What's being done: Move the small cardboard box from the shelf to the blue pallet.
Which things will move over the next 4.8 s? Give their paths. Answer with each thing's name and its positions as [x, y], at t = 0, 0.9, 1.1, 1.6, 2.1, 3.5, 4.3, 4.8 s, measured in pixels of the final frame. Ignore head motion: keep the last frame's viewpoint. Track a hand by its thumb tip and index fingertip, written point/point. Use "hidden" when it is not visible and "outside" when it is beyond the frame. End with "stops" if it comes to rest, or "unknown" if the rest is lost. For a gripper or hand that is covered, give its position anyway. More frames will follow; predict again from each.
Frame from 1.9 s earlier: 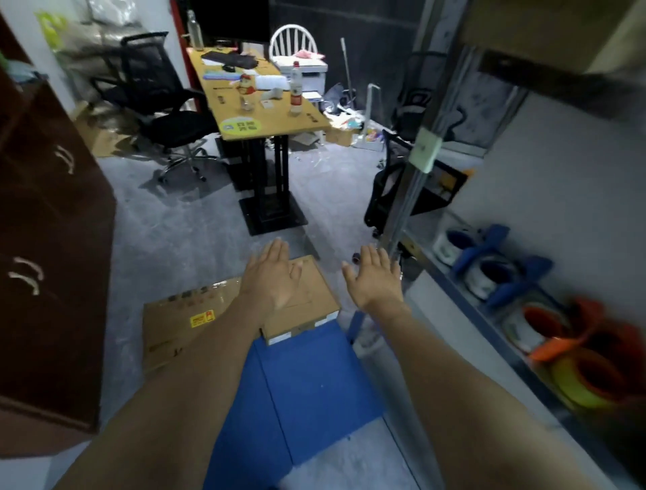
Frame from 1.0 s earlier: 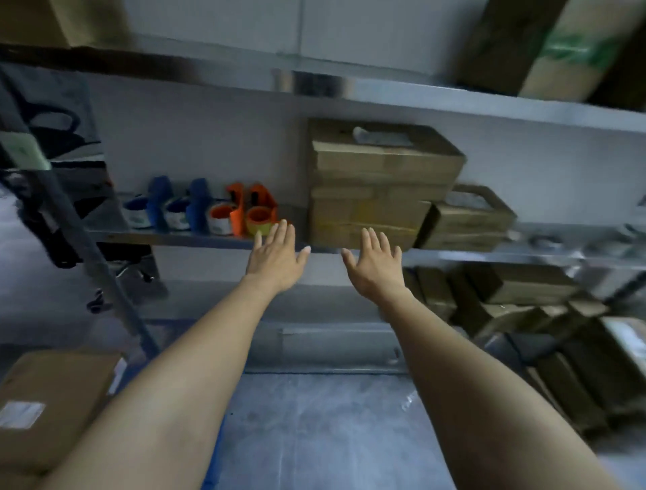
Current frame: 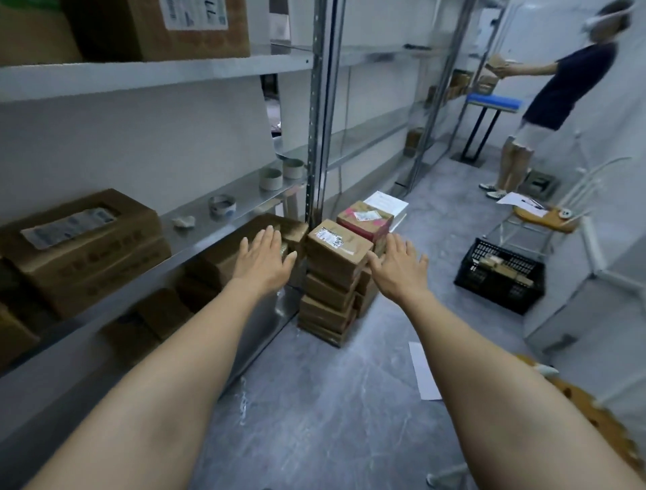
small cardboard box with handwritten white label: [337, 249] [337, 249] [337, 249] [339, 248] [340, 258] [333, 217] [242, 231] [132, 351]
left hand: [293, 249]/[276, 227] [317, 203]/[309, 194] [324, 203]/[316, 196] [326, 221]/[322, 217] [325, 230]/[322, 224] [314, 200]/[301, 192] [218, 231]/[186, 221] [114, 395]/[40, 422]
right hand: [369, 250]/[386, 243] [371, 216]/[384, 217] [367, 217]/[378, 216] [359, 235]/[367, 237] [354, 247]/[365, 247] [360, 200]/[368, 193] [278, 205]/[281, 196] [179, 291]/[173, 278]

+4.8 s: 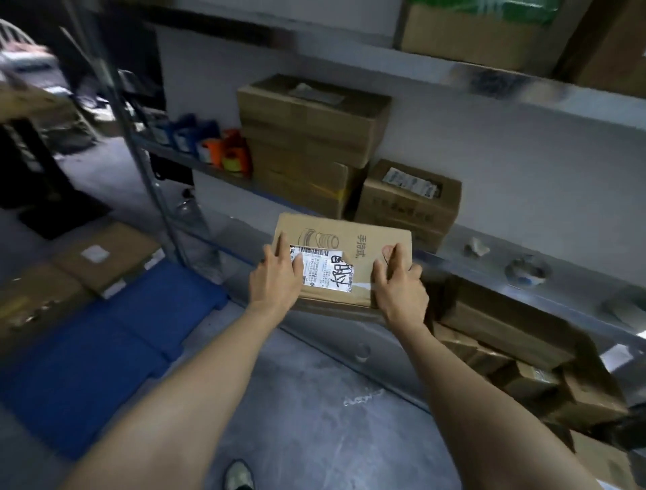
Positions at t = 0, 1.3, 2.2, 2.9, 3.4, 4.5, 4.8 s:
small cardboard box with handwritten white label: [341, 262] outside outside outside outside outside outside
left hand: [297, 253]/[280, 228] outside outside outside outside outside outside
right hand: [382, 257]/[393, 250] [2, 222]/[19, 207] outside outside outside outside outside

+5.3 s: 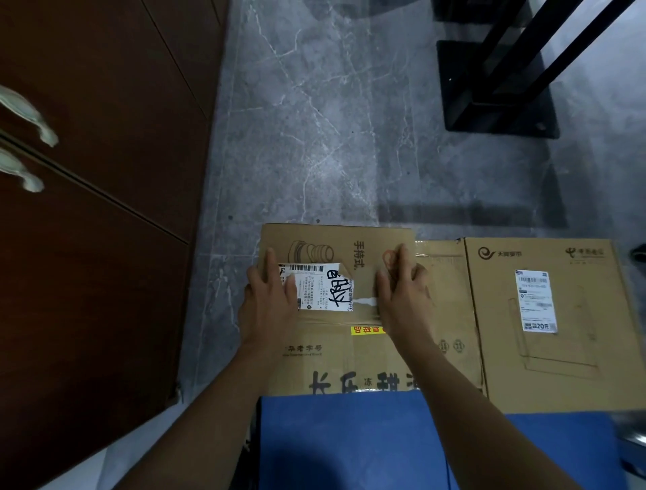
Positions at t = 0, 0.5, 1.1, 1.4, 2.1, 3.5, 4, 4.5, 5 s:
small cardboard box with handwritten white label: [337, 274] [338, 276] [350, 273] [350, 273] hidden hidden hidden hidden hidden
left hand: [288, 274]/[264, 248] [292, 278]/[266, 252] [298, 266]/[272, 226] [349, 320]/[289, 215] unknown
right hand: [382, 267]/[404, 243] [382, 272]/[406, 244] [433, 274]/[471, 237] outside unknown

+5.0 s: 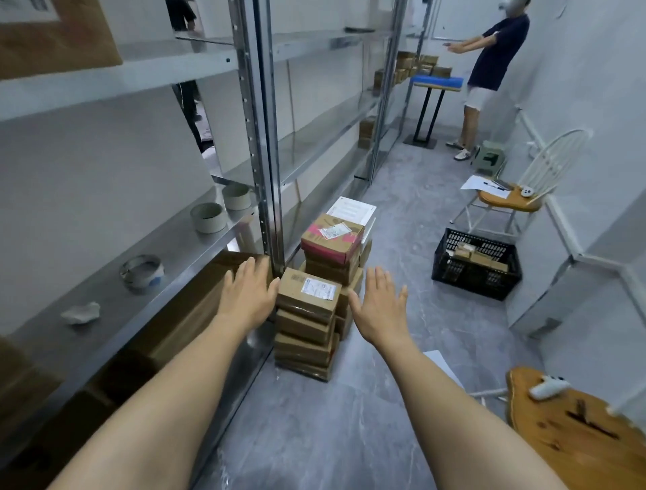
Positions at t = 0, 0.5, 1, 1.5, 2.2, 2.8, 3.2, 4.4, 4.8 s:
small cardboard box with printed barcode and white label: [308, 294] [308, 294] [308, 294] [311, 290] [310, 295] [329, 260] [335, 237] [183, 333] outside
left hand: [275, 276]/[266, 254] [295, 240]/[289, 227] [303, 255]/[299, 253] [302, 273]/[297, 266] [300, 281]/[290, 270] [314, 245]/[303, 233] [316, 225]/[300, 214] [127, 362]/[39, 366] outside
right hand: [352, 287]/[371, 265] [339, 250]/[354, 237] [331, 265]/[343, 260] [327, 286]/[336, 281] [323, 290]/[336, 283] [347, 255]/[359, 248] [358, 228]/[366, 220] [219, 289]/[219, 264] outside/[45, 462]

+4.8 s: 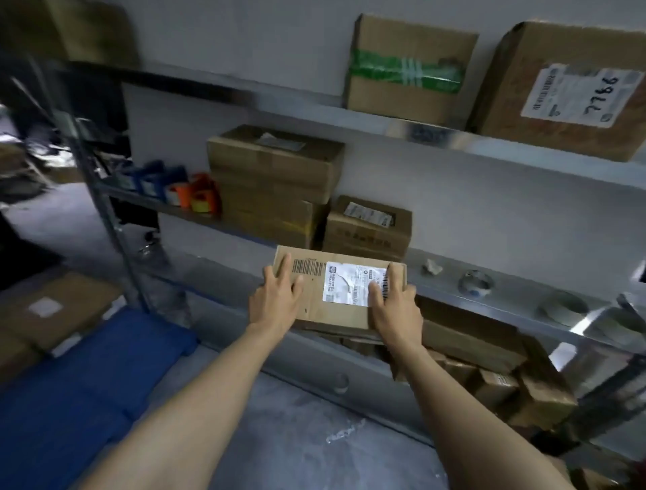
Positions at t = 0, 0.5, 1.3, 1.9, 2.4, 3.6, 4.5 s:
small cardboard box with printed barcode and white label: [339, 289] [172, 286] outside outside outside outside outside
left hand: [301, 274]/[286, 249] [117, 286]/[100, 268] outside outside outside outside outside
right hand: [375, 280]/[387, 268] [213, 264]/[224, 249] [4, 249]/[23, 232] outside outside outside outside

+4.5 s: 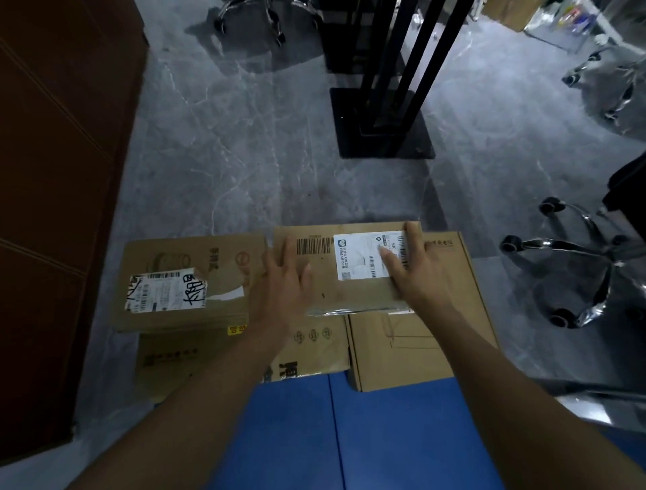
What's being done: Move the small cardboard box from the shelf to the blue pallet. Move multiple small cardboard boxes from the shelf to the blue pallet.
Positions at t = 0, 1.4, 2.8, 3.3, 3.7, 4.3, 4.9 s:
small cardboard box with printed barcode and white label: [348, 266] [329, 267] [317, 294] [317, 294] [317, 294] [317, 294] hidden
left hand: [305, 261]/[284, 227] [306, 271]/[285, 251] [263, 208]/[252, 161] unknown
right hand: [382, 248]/[404, 228] [358, 252]/[375, 234] [379, 231]/[424, 194] unknown

